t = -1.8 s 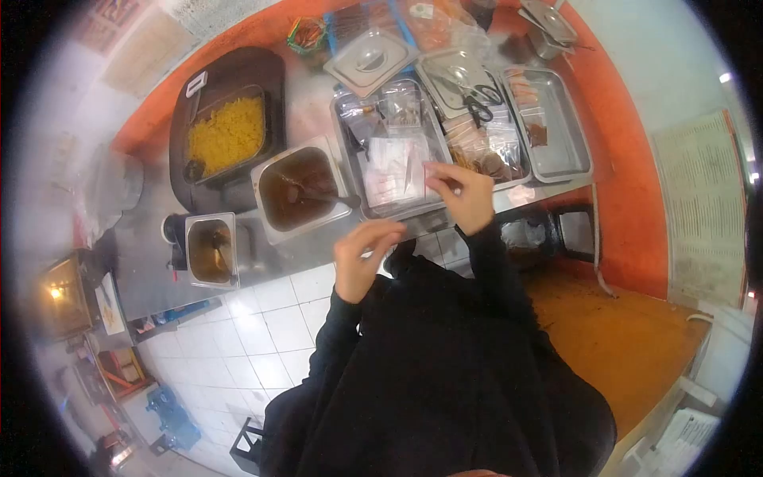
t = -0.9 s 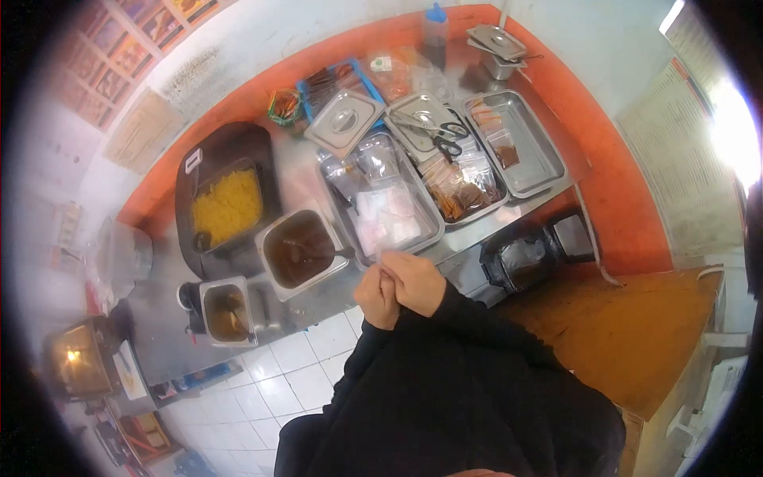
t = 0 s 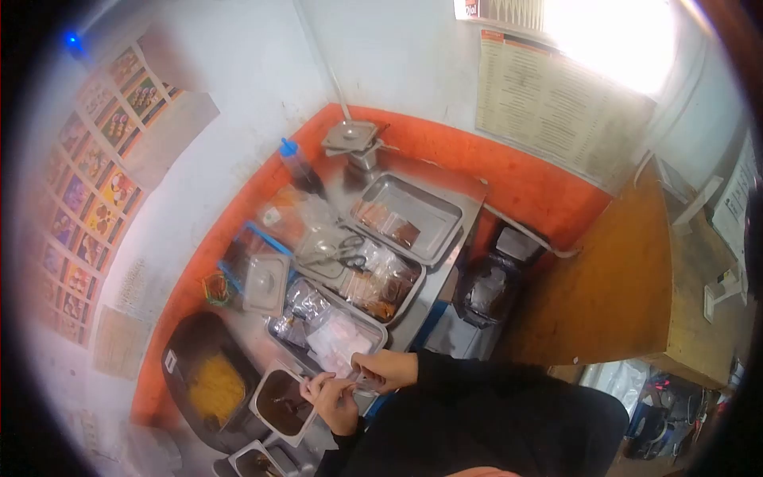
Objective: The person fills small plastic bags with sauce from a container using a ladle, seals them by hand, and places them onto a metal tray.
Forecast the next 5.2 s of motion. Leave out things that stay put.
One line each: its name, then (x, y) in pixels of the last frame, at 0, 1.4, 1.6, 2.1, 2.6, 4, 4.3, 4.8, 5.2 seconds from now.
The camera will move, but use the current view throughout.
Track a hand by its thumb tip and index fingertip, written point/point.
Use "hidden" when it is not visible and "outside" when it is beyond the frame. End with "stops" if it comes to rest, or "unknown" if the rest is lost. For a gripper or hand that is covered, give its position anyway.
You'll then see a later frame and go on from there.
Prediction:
small clear plastic zip bag: (348, 379) outside outside outside outside (250, 472) (239, 462) (247, 427) (243, 408)
black ladle: (293, 403) (279, 404) (283, 405) (286, 403) (282, 404) (302, 379) (303, 374) (234, 368) (214, 384)
left hand: (349, 384)/(349, 382) (284, 475)/outside outside (264, 476)/outside (260, 476)/outside (253, 460)/(231, 469) (244, 451)/(221, 459) (252, 422)/(231, 424) (253, 401)/(228, 403)
right hand: (363, 384)/(362, 374) (285, 396)/(287, 393) (292, 400)/(295, 395) (297, 398)/(300, 392) (287, 400)/(290, 396) (317, 371)/(317, 362) (318, 364)/(318, 356) (254, 360)/(256, 352) (228, 374)/(229, 365)

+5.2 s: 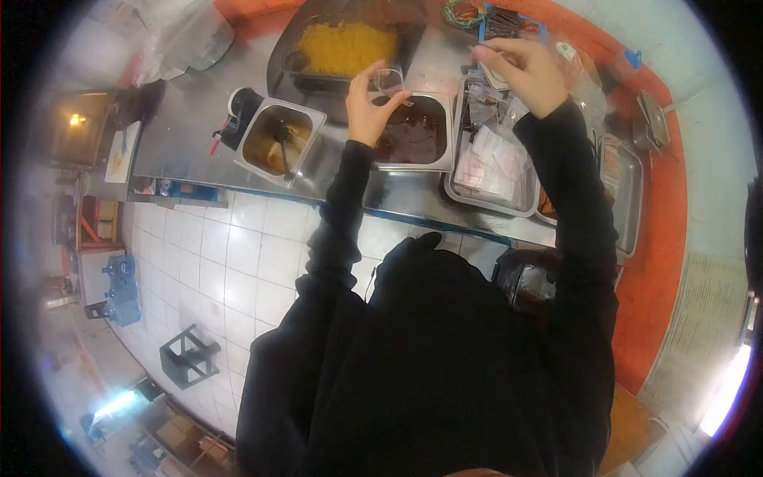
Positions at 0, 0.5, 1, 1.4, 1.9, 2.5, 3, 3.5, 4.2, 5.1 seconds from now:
small clear plastic zip bag: (386, 85) (377, 71) (376, 61) (372, 53) (369, 46) (370, 50) (385, 65) (506, 132) (541, 204) (555, 207)
black ladle: (439, 38) (425, 48) (425, 37) (423, 29) (428, 27) (434, 19) (443, 113) (419, 145) stops
left hand: (407, 93)/(382, 64) (399, 78)/(365, 59) (401, 69)/(365, 46) (402, 61)/(360, 33) (400, 54)/(355, 26) (393, 57)/(353, 23) (411, 73)/(369, 37) (494, 125)/(487, 102) (542, 189)/(542, 184) (552, 201)/(558, 194)
right hand: (477, 56)/(475, 53) (461, 70)/(469, 59) (464, 61)/(470, 46) (472, 52)/(476, 37) (490, 45)/(482, 29) (484, 43)/(483, 28) (474, 123)/(481, 122) (516, 130)/(523, 122) (561, 203)/(568, 196) (567, 210)/(578, 208)

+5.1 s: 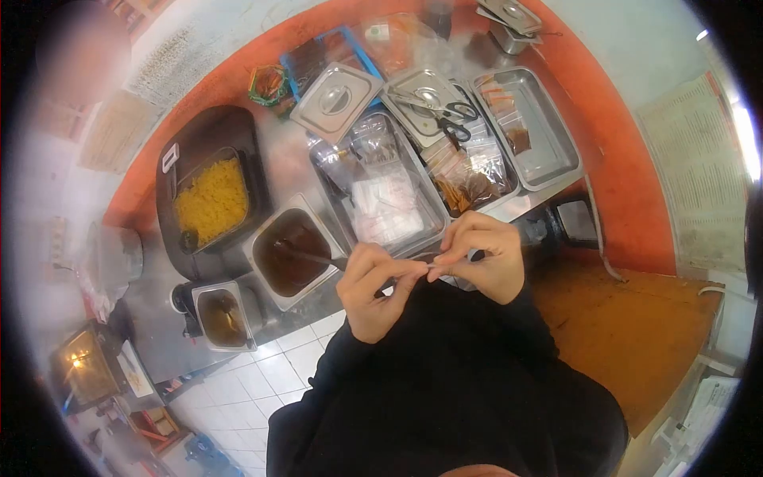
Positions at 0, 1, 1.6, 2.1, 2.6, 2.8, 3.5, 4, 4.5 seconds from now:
small clear plastic zip bag: (427, 265) (523, 144) (518, 139) (518, 139) (518, 139) (518, 139) (518, 139) (518, 139) hidden
small clear plastic zip bag: hidden hidden (394, 201) (386, 217) (385, 283) (378, 290) (404, 289) (399, 316) (340, 335)
left hand: (416, 270)/(413, 263) (389, 243)/(390, 238) (361, 260)/(360, 256) (364, 286)/(362, 279) (389, 300)/(384, 294) (393, 304)/(390, 301) (405, 298)/(401, 296) (386, 306)/(384, 302) (363, 331)/(343, 329)
right hand: (434, 271)/(444, 260) (527, 131)/(531, 132) (403, 206)/(397, 192) (402, 223)/(401, 216) (401, 300)/(409, 281) (399, 312)/(399, 294) (405, 284)/(401, 275) (410, 319)/(407, 303) (361, 345)/(346, 329)

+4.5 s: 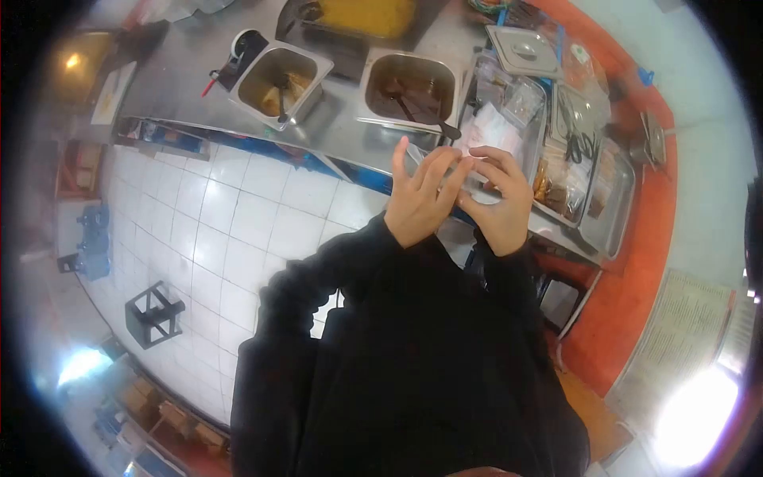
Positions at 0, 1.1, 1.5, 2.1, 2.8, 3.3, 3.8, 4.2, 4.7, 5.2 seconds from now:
small clear plastic zip bag: (447, 165) (257, 91) (248, 97) (250, 91) (254, 102) (252, 106) (241, 47) outside (386, 31) (409, 26)
black ladle: (417, 116) (409, 89) (416, 98) (407, 97) (424, 93) (423, 109) (426, 89) (462, 71) (497, 16) (463, 9)
left hand: (453, 186)/(469, 158) (270, 93)/(254, 77) (256, 96)/(240, 82) (261, 93)/(245, 76) (265, 103)/(246, 85) (265, 108)/(242, 88) (267, 49)/(231, 28) outside (398, 38)/(386, 12) (428, 40)/(412, 10)
right hand: (459, 189)/(468, 163) (417, 105)/(421, 107) (435, 115)/(436, 113) (418, 110)/(422, 112) (440, 105)/(439, 102) (432, 119)/(425, 114) (448, 112)/(443, 105) (483, 95)/(481, 85) (526, 56)/(517, 46) (486, 37)/(482, 30)

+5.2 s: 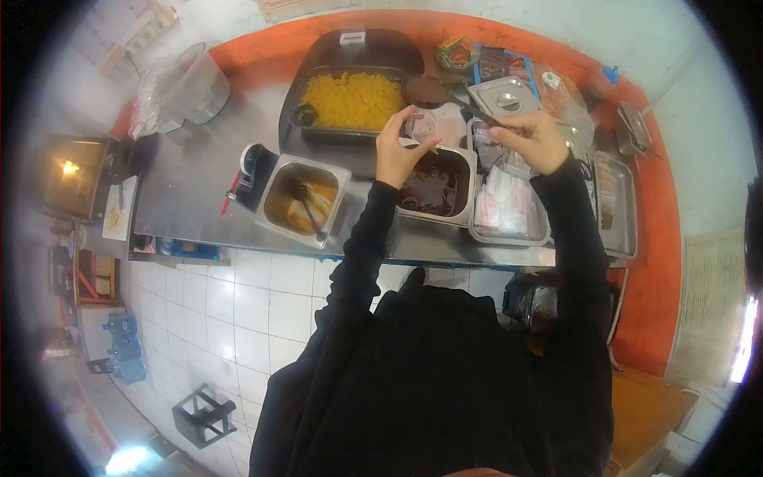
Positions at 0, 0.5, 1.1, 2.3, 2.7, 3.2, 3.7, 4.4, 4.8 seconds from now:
small clear plastic zip bag: (417, 129) (411, 122) (407, 120) (418, 135) (488, 170) (534, 207) (571, 251) (603, 219) (607, 214)
black ladle: (465, 106) (460, 111) (457, 104) (455, 167) (449, 176) (442, 188) (434, 199) stops
left hand: (438, 140)/(415, 111) (429, 134)/(405, 107) (427, 125)/(400, 99) (436, 144)/(413, 105) (493, 172)/(471, 134) (525, 196)/(522, 189) (581, 253)/(579, 251) (495, 260)/(497, 239) (478, 251)/(476, 236)
right hand: (493, 132)/(485, 122) (490, 135)/(487, 119) (495, 126)/(491, 111) (467, 185)/(467, 175) (497, 170)/(511, 165) (554, 207)/(556, 202) (582, 251)/(585, 246) (609, 207)/(612, 208) (574, 199)/(573, 192)

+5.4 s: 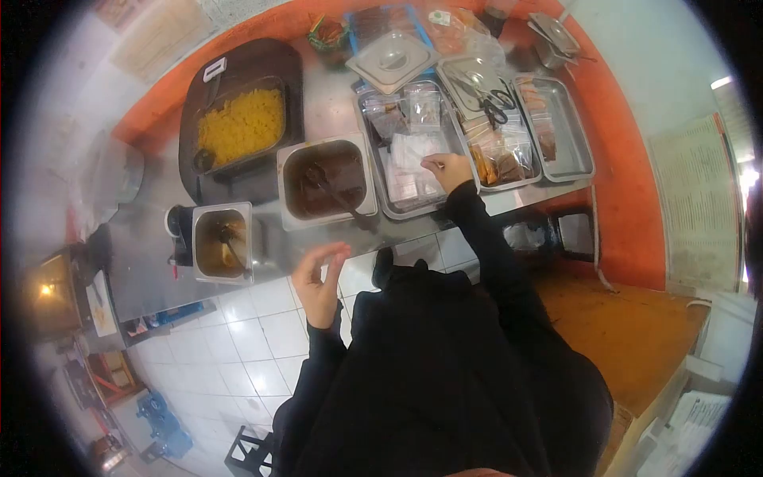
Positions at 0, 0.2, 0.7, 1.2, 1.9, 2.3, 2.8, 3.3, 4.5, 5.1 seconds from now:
small clear plastic zip bag: (417, 162) (442, 175) (366, 224) (347, 238) (351, 246) (350, 253) (337, 248) (293, 239) (215, 295) (196, 304)
black ladle: (339, 198) (339, 198) (339, 198) (339, 198) (339, 198) (339, 198) (339, 198) (339, 198) (335, 193) (330, 183)
left hand: (340, 254)/(340, 245) (384, 246)/(382, 232) (350, 249)/(348, 242) (351, 263)/(343, 259) (349, 258)/(345, 257) (338, 244)/(333, 241) (327, 243)/(326, 230) (308, 233)/(279, 221) (212, 297)/(201, 290) (202, 296)/(176, 302)
right hand: (425, 164)/(429, 164) (434, 172)/(435, 169) (377, 211)/(390, 211) (349, 265)/(350, 250) (352, 250)/(353, 240) (358, 242)/(352, 233) (354, 254)/(348, 239) (321, 213)/(321, 196) (346, 202)/(351, 200) (346, 189)/(349, 185)

